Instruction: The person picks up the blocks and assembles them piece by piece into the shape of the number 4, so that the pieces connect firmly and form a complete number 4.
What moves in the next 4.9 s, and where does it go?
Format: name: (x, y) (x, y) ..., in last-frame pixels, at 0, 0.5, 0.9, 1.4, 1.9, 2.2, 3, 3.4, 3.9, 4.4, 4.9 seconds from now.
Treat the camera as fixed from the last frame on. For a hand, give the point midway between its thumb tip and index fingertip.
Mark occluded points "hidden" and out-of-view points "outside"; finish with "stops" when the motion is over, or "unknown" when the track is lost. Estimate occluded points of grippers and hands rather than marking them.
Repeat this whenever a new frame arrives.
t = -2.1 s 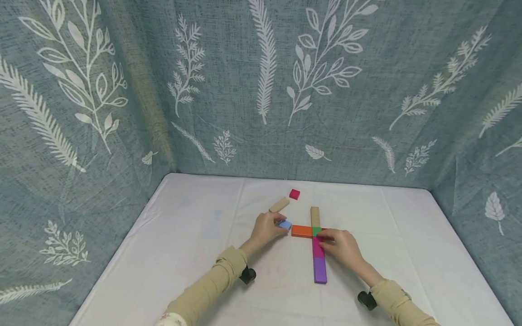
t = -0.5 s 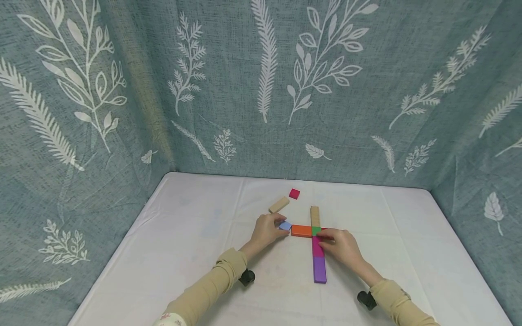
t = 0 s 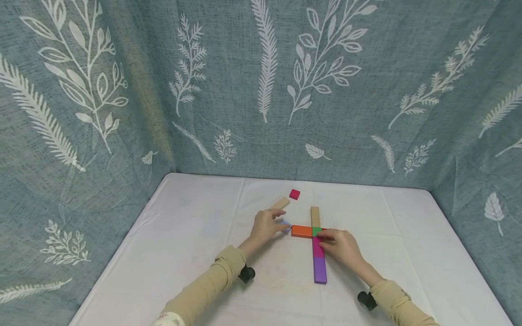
long natural wood block: (280, 205) (280, 205) (280, 205) (280, 205) (280, 204) (279, 205) (280, 206) (280, 205) (282, 197) (289, 185) (293, 193)
left hand: (276, 217) (274, 201) (271, 189) (268, 196) (266, 204) (266, 206) (265, 207) (266, 206) (268, 198) (275, 186) (282, 193)

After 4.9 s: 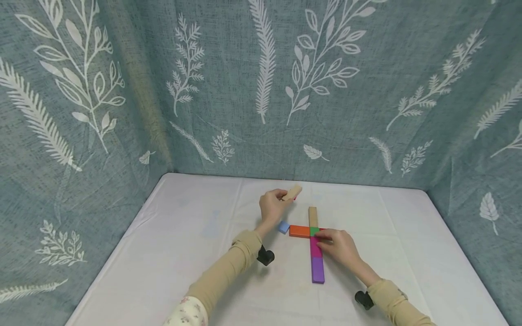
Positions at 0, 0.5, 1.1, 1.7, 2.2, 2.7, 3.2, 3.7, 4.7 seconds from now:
long natural wood block: (291, 194) (291, 201) (293, 210) (292, 212) stops
left hand: (279, 194) (280, 202) (280, 210) (279, 212) stops

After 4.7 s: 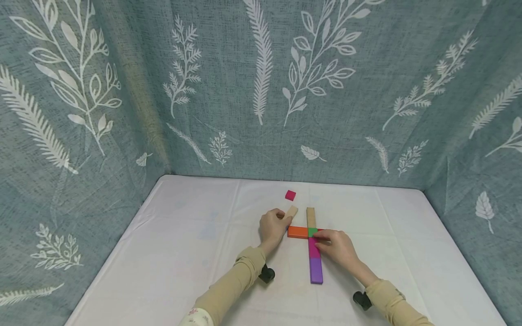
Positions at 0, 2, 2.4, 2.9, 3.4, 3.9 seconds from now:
red square block: (290, 195) (290, 195) (291, 196) (292, 197) (292, 194) (284, 185)
left hand: (277, 214) (277, 192) (280, 192) (280, 195) (278, 193) (272, 182)

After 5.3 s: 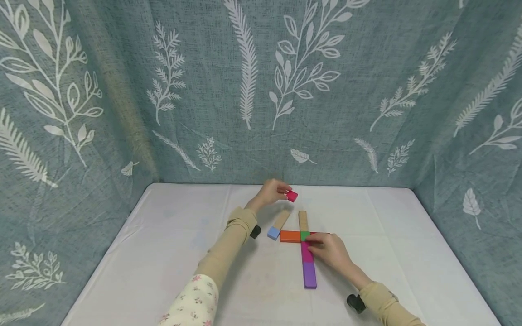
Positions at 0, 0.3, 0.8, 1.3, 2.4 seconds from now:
left hand: (279, 192) (278, 197) (277, 202) (276, 203) unknown

